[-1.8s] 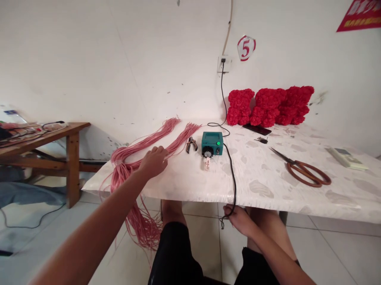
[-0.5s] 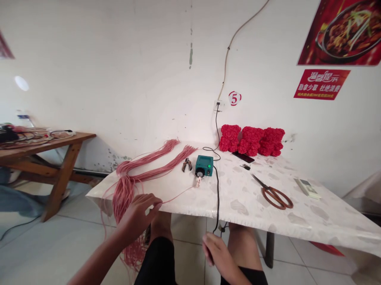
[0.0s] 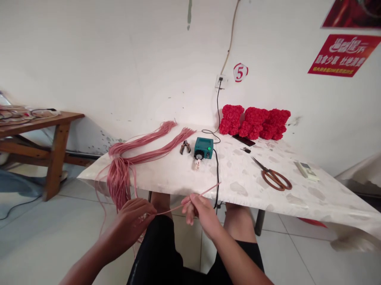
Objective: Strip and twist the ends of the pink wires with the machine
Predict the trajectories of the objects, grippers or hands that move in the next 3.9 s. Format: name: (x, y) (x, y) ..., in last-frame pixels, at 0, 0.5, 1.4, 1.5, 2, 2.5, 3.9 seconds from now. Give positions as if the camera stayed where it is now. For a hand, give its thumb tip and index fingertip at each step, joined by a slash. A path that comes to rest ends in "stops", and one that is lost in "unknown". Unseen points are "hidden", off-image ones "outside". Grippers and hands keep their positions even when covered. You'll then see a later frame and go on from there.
single pink wire strand: (166, 211) (160, 229) (165, 231) (166, 232) (169, 230) (168, 231) (169, 225)
left hand: (154, 215)/(157, 216) (196, 227)/(202, 228) (196, 238)/(199, 243) (196, 239)/(199, 244) (196, 241)/(198, 247) (199, 243)/(202, 249) (196, 235)/(199, 239)
right hand: (191, 193)/(180, 205) (177, 236)/(171, 238) (204, 238)/(202, 243) (204, 238)/(205, 246) (206, 244)/(208, 250) (207, 243)/(210, 250) (202, 236)/(200, 236)

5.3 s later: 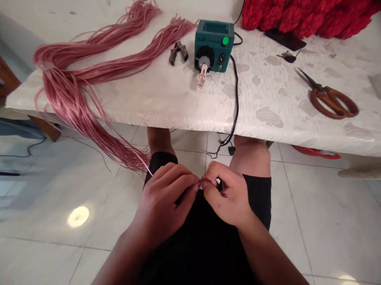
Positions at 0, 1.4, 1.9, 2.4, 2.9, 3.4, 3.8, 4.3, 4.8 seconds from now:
single pink wire strand: (149, 170) (159, 152) (153, 153) (152, 153) (152, 153) (144, 160) (145, 161) (146, 159) (146, 158)
left hand: (195, 182)/(200, 186) (182, 170)/(183, 177) (182, 168)/(183, 174) (181, 166)/(184, 174) (181, 164)/(185, 172) (179, 171)/(182, 177) (179, 172)/(182, 177) (181, 174)/(184, 180) (178, 169)/(181, 177)
right hand: (207, 183)/(212, 191) (194, 174)/(195, 178) (191, 172)/(191, 175) (189, 173)/(191, 176) (187, 172)/(191, 172) (189, 174)/(186, 174) (189, 175)/(188, 178) (188, 179)/(189, 178) (185, 175)/(188, 177)

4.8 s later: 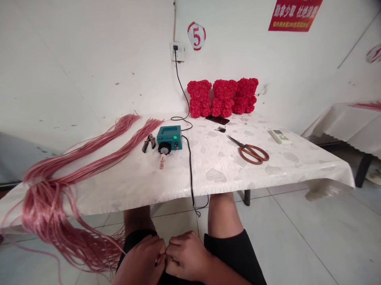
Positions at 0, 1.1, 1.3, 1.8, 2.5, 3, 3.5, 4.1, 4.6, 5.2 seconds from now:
single pink wire strand: (122, 250) (133, 268) (134, 271) (135, 274) (124, 258) (82, 281) outside outside (105, 262) (125, 242)
left hand: (155, 254)/(160, 264) (172, 259)/(170, 265) (173, 258)/(171, 263) (175, 254)/(171, 260) (161, 260)/(161, 268) outside outside (134, 277)/(142, 281) (150, 261)/(156, 262) (156, 253)/(158, 257)
right hand: (166, 260)/(170, 261) (179, 260)/(184, 270) (179, 258)/(184, 269) (179, 254)/(182, 268) (169, 265)/(164, 262) outside outside (150, 269)/(144, 277) (163, 260)/(165, 264) (167, 250)/(168, 258)

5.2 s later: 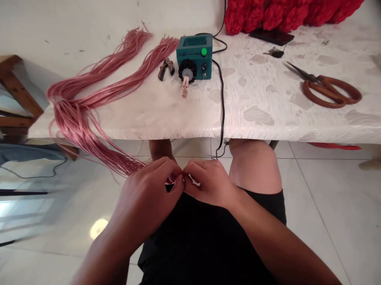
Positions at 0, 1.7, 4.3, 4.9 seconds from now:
single pink wire strand: (142, 162) hidden (143, 164) (136, 174)

